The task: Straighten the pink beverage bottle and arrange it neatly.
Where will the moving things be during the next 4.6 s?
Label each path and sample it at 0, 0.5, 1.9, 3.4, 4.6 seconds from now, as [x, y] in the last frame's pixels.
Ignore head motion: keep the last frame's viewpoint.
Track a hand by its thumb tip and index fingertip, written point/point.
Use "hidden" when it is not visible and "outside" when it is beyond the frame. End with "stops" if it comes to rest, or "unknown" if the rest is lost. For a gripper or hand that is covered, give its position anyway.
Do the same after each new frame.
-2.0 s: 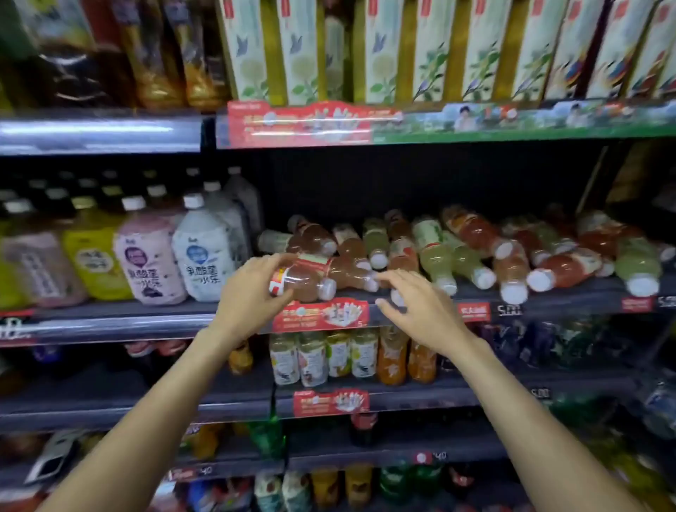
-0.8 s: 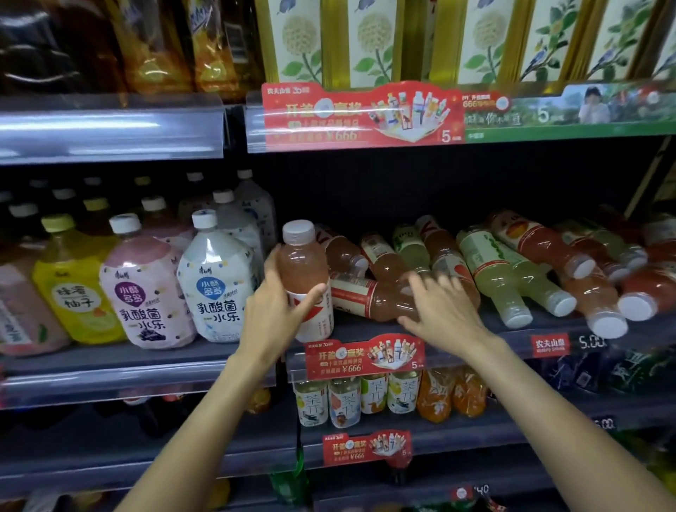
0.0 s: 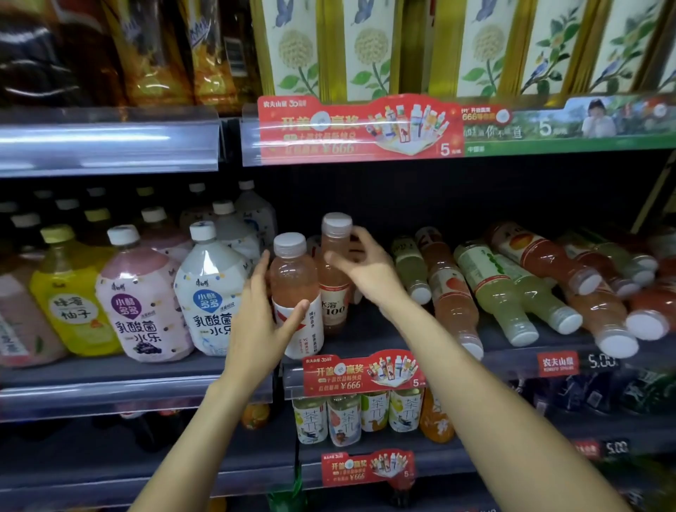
pink drink bottle with white and red label: [296, 296] [291, 294] [291, 304] [310, 271] [310, 271]
pink juice bottle with cream label: [336, 272] [322, 259] [276, 231] stops
pink juice bottle with cream label: [385, 273] [385, 273] [356, 287] [324, 287] [309, 320]
pink juice bottle with cream label: [455, 304] [455, 304] [455, 304] [416, 282] [450, 313]
left hand: [308, 298]/[267, 248] [306, 298]/[272, 253] [304, 300]/[266, 254] [354, 288]/[305, 264] [335, 332]/[270, 310]
right hand: [324, 254]/[339, 228] [319, 287]/[333, 240] [359, 263]/[376, 241] [407, 323]/[391, 289] [332, 301]/[317, 283]

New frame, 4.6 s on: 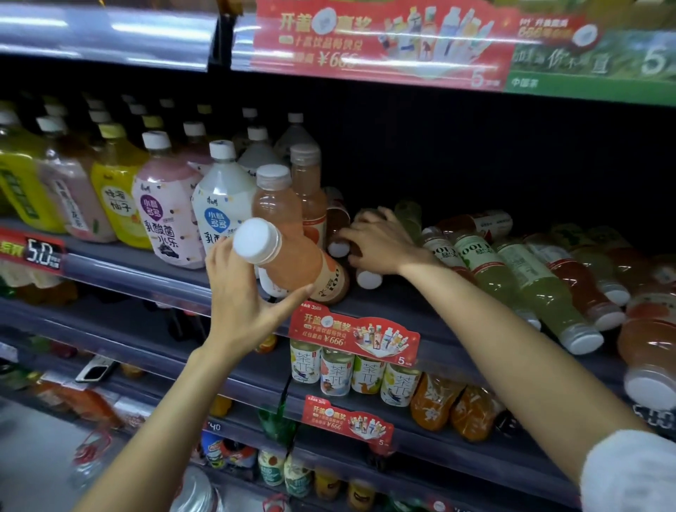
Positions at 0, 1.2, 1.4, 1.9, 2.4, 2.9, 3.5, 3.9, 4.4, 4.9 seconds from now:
pink juice bottle with cream label: [296, 262] [322, 236] [327, 234] [325, 234] [326, 233] [325, 233] [326, 195] stops
pink juice bottle with cream label: [336, 220] [356, 200] [351, 185] [340, 180] [345, 174] stops
pink juice bottle with cream label: [365, 269] [365, 269] [365, 269] [365, 269] [371, 251] [401, 257] [402, 247] [413, 254] stops
green juice bottle: [409, 219] [409, 219] [409, 219] [409, 219] [409, 219] [409, 219] [409, 219] [415, 221] [422, 223] [430, 226]
left hand: [313, 279]/[265, 242] [341, 247]/[295, 205] [345, 236]/[299, 189] [344, 237]/[301, 190] [346, 255]/[281, 195] [346, 257]/[281, 199] [396, 242]/[356, 177] [394, 239]/[358, 177] stops
right hand: [345, 255]/[336, 232] [347, 181]/[366, 163] [339, 179]/[356, 157] [341, 194]/[351, 169] [373, 272]/[397, 243] [403, 203]/[417, 182] [410, 202]/[410, 179] [402, 264]/[384, 247] [390, 273]/[389, 241] [432, 215]/[454, 186]

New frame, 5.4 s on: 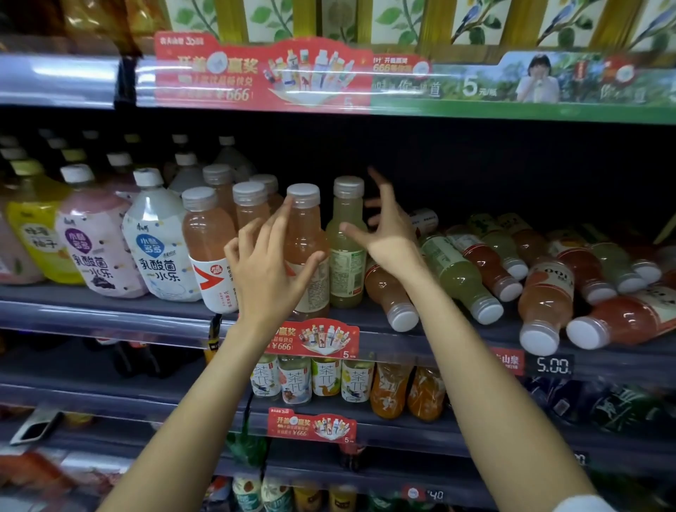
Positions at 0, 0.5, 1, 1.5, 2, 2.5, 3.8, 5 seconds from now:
pink juice bottle with cream label: [306, 249] [307, 250] [309, 250] [310, 250] [311, 255] [314, 248] [332, 244] [332, 244]
green juice bottle: [346, 243] [335, 239] [321, 208] [327, 194] stops
pink juice bottle with cream label: [389, 293] [389, 293] [389, 293] [389, 293] [386, 268] [361, 258] [374, 251] [361, 229]
green juice bottle: [410, 263] [410, 263] [410, 263] [410, 263] hidden hidden [386, 233] [353, 174]
pink drink bottle with white and red label: [423, 222] [423, 222] [423, 222] [423, 222] [423, 222] [423, 222] hidden [403, 230]
left hand: [321, 245]/[282, 197] [317, 250]/[281, 204] [317, 250]/[282, 206] [321, 259]/[284, 215] [312, 263]/[284, 211] [323, 260]/[286, 215] [369, 267]/[334, 212] [336, 271]/[342, 221]
right hand: [340, 219]/[370, 172] [319, 207]/[335, 192] [318, 213]/[323, 202] [423, 293]/[390, 276] [383, 282]/[379, 247] [348, 210]/[364, 199] [386, 200]/[397, 182] [397, 243]/[379, 221]

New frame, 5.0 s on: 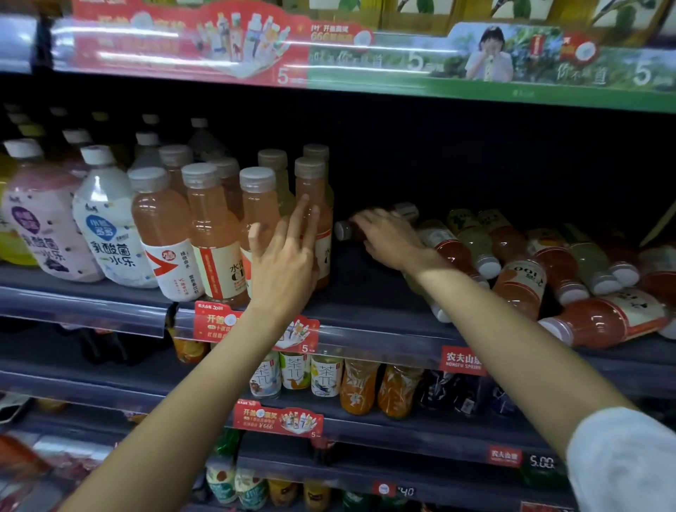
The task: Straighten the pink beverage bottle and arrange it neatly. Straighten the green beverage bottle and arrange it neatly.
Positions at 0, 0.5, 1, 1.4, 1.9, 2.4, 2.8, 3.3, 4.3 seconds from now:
pink juice bottle with cream label: [314, 216] [315, 217] [314, 178] stops
pink drink bottle with white and red label: [377, 222] [380, 227] [362, 240] [328, 247] [317, 244] stops
green juice bottle: [427, 270] [427, 270] [427, 270] [427, 270] [427, 270] [435, 249] [406, 242] [357, 220] [366, 207]
left hand: [299, 262]/[305, 209] [296, 262]/[302, 208] [356, 264]/[321, 203] [347, 260]/[296, 217] [391, 285]/[396, 254] [431, 276]/[418, 224] [413, 241]/[382, 198] [336, 246]/[303, 200] [447, 281]/[437, 224]
right hand: [369, 235]/[352, 212] [370, 240]/[355, 226] [358, 214]/[376, 188] [331, 211]/[343, 203] [437, 312]/[466, 280] [477, 253]/[461, 255] [388, 274]/[430, 221] [362, 249]/[378, 205] [452, 223]/[474, 230]

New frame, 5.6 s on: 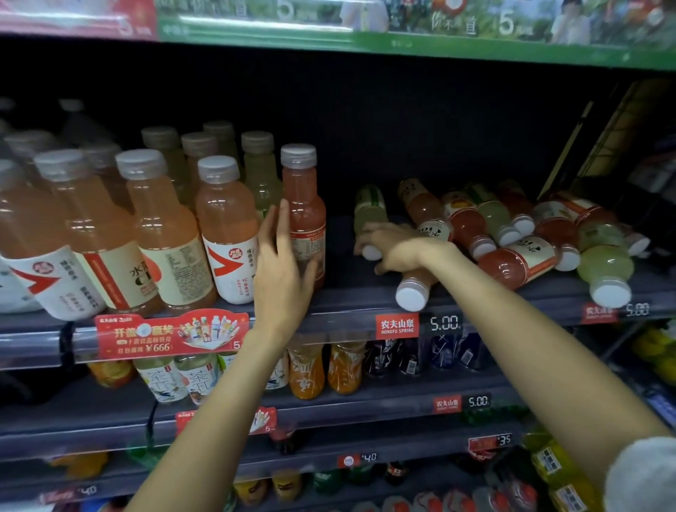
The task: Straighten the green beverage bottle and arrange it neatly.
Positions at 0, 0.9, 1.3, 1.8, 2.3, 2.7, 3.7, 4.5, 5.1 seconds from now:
red juice bottle: [303, 216] [303, 217] [308, 205] [313, 145] stops
green juice bottle: [370, 216] [366, 222] [353, 226] [324, 220] [293, 202] stops
pink juice bottle with cream label: [425, 264] [425, 264] [425, 264] [425, 264] [425, 264] [431, 264] [336, 225] [343, 226] [343, 226]
red juice bottle: [517, 263] [517, 263] [517, 263] [517, 263] [517, 263] [517, 263] [517, 263] [525, 269] outside
left hand: [315, 255]/[280, 202] [315, 253]/[280, 202] [319, 247]/[287, 195] [307, 234]/[287, 197] [312, 261]/[302, 223] [436, 306]/[412, 261] [343, 266]/[310, 214] [494, 287]/[464, 263] [547, 218]/[523, 167]
right hand: [378, 270]/[356, 252] [365, 197]/[381, 159] [346, 242]/[362, 191] [316, 239]/[341, 183] [363, 251]/[350, 221] [438, 287]/[406, 240] [330, 246]/[343, 223] [544, 275]/[505, 241] [491, 262]/[509, 196]

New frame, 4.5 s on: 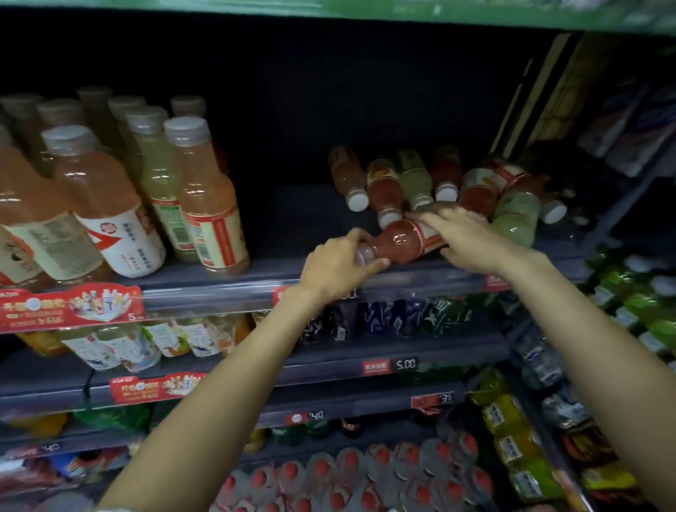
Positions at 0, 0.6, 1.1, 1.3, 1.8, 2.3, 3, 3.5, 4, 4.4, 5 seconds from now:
pink juice bottle with cream label: [209, 198] [209, 198] [209, 196] [208, 197] [208, 190] [208, 190] [208, 190] [208, 190] [206, 197] [200, 185] [200, 185]
red juice bottle: [406, 240] [431, 174] [276, 179] [257, 177] [232, 153] stops
red juice bottle: [384, 190] [384, 190] [384, 190] [384, 190] [384, 190] [385, 192] [383, 191] [280, 192] [259, 191] [258, 185] [258, 185]
pink juice bottle with cream label: [348, 177] [348, 177] [348, 177] [348, 177] [348, 177] [348, 177] [348, 177] [348, 177] [348, 177] [348, 177] [338, 206]
left hand: [387, 258]/[367, 234] [383, 189]/[355, 136] [250, 234]/[187, 168] [241, 232]/[183, 169] [239, 231]/[186, 174] [261, 241]/[248, 211] [393, 220]/[355, 177] [252, 214]/[227, 186] [231, 225]/[170, 198] [256, 228]/[236, 193] [313, 248]/[313, 204]
right hand: [447, 245]/[413, 211] [364, 233]/[383, 165] [264, 218]/[299, 175] [264, 215]/[287, 171] [278, 213]/[278, 177] [375, 236]/[384, 222] [380, 175]/[407, 126] [292, 208]/[299, 176] [263, 208]/[276, 174] [321, 217]/[307, 188] [353, 233]/[360, 206]

